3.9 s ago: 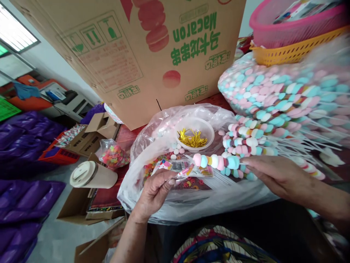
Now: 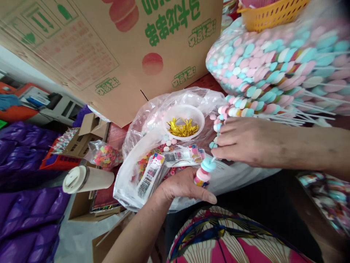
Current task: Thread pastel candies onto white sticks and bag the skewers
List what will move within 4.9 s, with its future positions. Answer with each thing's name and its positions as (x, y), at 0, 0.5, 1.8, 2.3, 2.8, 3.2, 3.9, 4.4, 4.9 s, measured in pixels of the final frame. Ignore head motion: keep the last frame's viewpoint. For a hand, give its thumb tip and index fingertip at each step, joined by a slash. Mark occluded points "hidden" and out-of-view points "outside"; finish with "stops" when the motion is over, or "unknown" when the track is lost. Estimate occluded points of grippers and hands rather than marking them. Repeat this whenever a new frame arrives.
pink and blue candy skewer: (205, 172) (202, 169) (190, 165) (191, 173) (192, 170) (197, 187) (183, 198) (175, 208) (162, 198)
clear printed candy wrapper: hidden (197, 177) (186, 166) (189, 173) (192, 170) (197, 187) (183, 198) (174, 211) (162, 200)
right hand: (219, 153)/(222, 159) (212, 165)/(217, 169) (219, 156)/(226, 164) (210, 162)/(213, 171) (208, 155)/(209, 160) (196, 160)/(181, 155) (187, 168)/(187, 174) (185, 201)/(183, 199) (183, 160)/(183, 164)

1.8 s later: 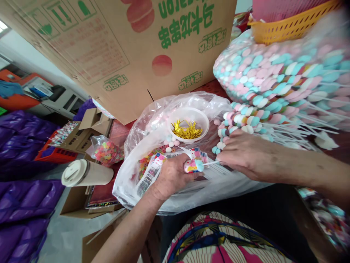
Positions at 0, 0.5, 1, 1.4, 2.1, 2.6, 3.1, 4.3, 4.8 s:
pink and blue candy skewer: (194, 167) (195, 174) (197, 172) (200, 189) (185, 199) (176, 209) (163, 197) (172, 186) (164, 186)
clear printed candy wrapper: (190, 167) (193, 174) (197, 172) (200, 189) (185, 199) (175, 211) (163, 199) (172, 189) (165, 189)
left hand: (199, 174)/(191, 165) (214, 193)/(207, 180) unknown
right hand: (226, 159)/(232, 168) (216, 165)/(218, 174) (214, 157)/(214, 163) (201, 161)/(186, 155) (191, 169)/(191, 175) (186, 202)/(184, 200) (185, 162)/(185, 166) (212, 208)/(206, 210) (192, 129)/(192, 133)

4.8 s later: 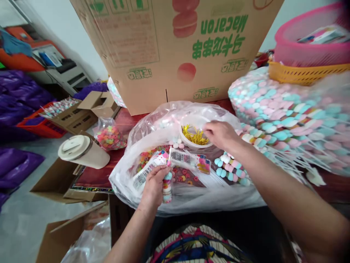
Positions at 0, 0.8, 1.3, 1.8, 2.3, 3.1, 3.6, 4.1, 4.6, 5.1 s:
pink and blue candy skewer: (167, 184) (173, 191) (176, 190) (180, 191) (180, 191) (177, 183) (173, 186) (172, 187) (172, 189) (180, 187)
clear printed candy wrapper: (167, 187) (174, 195) (176, 193) (179, 195) (179, 194) (177, 187) (172, 189) (172, 191) (171, 193) (180, 190)
gold twist tie: hidden hidden hidden (181, 169) (180, 172) (185, 187) (185, 187) (185, 187) (190, 175) (176, 170)
left hand: (172, 170)/(171, 171) (178, 178)/(177, 177) (180, 172)/(180, 173) (185, 175)/(187, 179) (185, 175)/(188, 180) (178, 169)/(180, 171) (177, 171)/(178, 173) (176, 171)/(178, 174) (175, 172)/(177, 174) (182, 176)/(184, 183)
right hand: (203, 137)/(202, 141) (199, 141)/(199, 139) (194, 161)/(193, 165) (188, 178)/(193, 183) (188, 178)/(192, 184) (191, 173)/(190, 175) (193, 180)/(192, 184) (198, 179)/(196, 183) (195, 173)/(194, 177) (185, 173)/(175, 162)

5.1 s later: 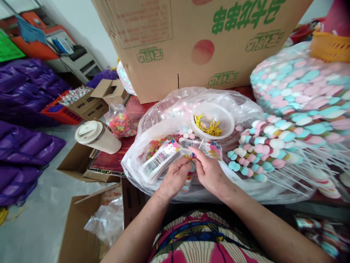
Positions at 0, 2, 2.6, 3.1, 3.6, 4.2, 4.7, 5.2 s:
pink and blue candy skewer: (189, 174) hidden outside hidden hidden hidden hidden hidden
clear printed candy wrapper: (189, 177) hidden outside hidden hidden hidden hidden hidden
clear printed candy wrapper: (202, 148) (202, 148) (202, 148) (202, 148) (202, 148) (202, 148) (213, 147) (209, 149)
left hand: (192, 164)/(193, 171) (247, 188)/(250, 183) unknown
right hand: (195, 161)/(185, 150) (258, 167)/(241, 173) outside (315, 165)/(308, 166) (299, 166)/(295, 171) (337, 176)/(326, 176) (306, 165)/(307, 167) (341, 174)/(332, 172)

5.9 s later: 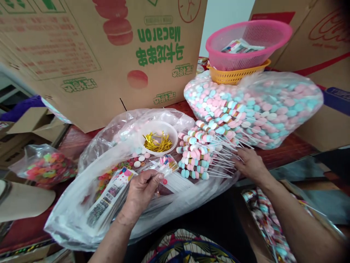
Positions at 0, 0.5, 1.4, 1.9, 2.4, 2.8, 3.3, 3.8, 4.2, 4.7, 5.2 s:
pink and white candy skewer: hidden hidden (205, 174) (186, 183) (183, 168) (182, 171) (184, 167) (177, 176) (170, 185) (168, 180) (162, 193)
clear printed candy wrapper: (161, 172) (157, 173) (165, 183) (168, 184) (167, 178) (166, 185) (175, 187) (172, 189) (166, 197) (162, 193) (157, 204)
left hand: (162, 176)/(160, 183) (155, 182)/(163, 179) (158, 193)/(166, 195) (161, 189)/(162, 194) (158, 189)/(165, 191) (156, 187)/(163, 187) (167, 194)/(173, 201) (180, 198)/(176, 191) (181, 202)/(175, 192) (174, 202)/(163, 173) (168, 228)/(164, 213)
right hand: (233, 160)/(230, 158) (248, 162)/(245, 164) (204, 164)/(195, 162) (178, 165)/(181, 175) (219, 146)/(191, 156) (212, 141)/(194, 143) (206, 142)/(195, 142) (187, 145)/(180, 149) (177, 155)/(177, 161) (179, 150)/(182, 163) (180, 161)/(180, 173)

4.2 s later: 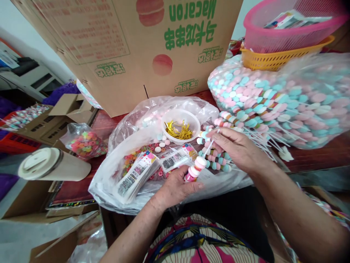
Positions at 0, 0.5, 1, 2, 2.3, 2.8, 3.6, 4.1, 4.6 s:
pink and white candy skewer: (196, 169) (192, 164) (190, 174) (183, 187) (187, 176) (185, 169) (187, 184) (181, 184) (172, 182)
clear printed candy wrapper: (189, 180) (184, 176) (181, 184) (176, 202) (180, 184) (180, 173) (185, 186) (179, 186) (171, 184)
left hand: (205, 185)/(197, 177) (196, 185)/(184, 158) (193, 205)/(188, 193) (204, 191)/(202, 169) (188, 202)/(188, 189) (187, 173)/(178, 169) (190, 171)/(192, 173) (187, 165)/(186, 170) (182, 169)/(181, 177)
right hand: (206, 140)/(204, 147) (207, 136)/(208, 149) (212, 145)/(209, 157) (194, 159)/(196, 168) (207, 151)/(204, 162) (205, 151)/(204, 162) (196, 155)/(208, 167) (186, 168)/(193, 174) (188, 164)/(179, 165)

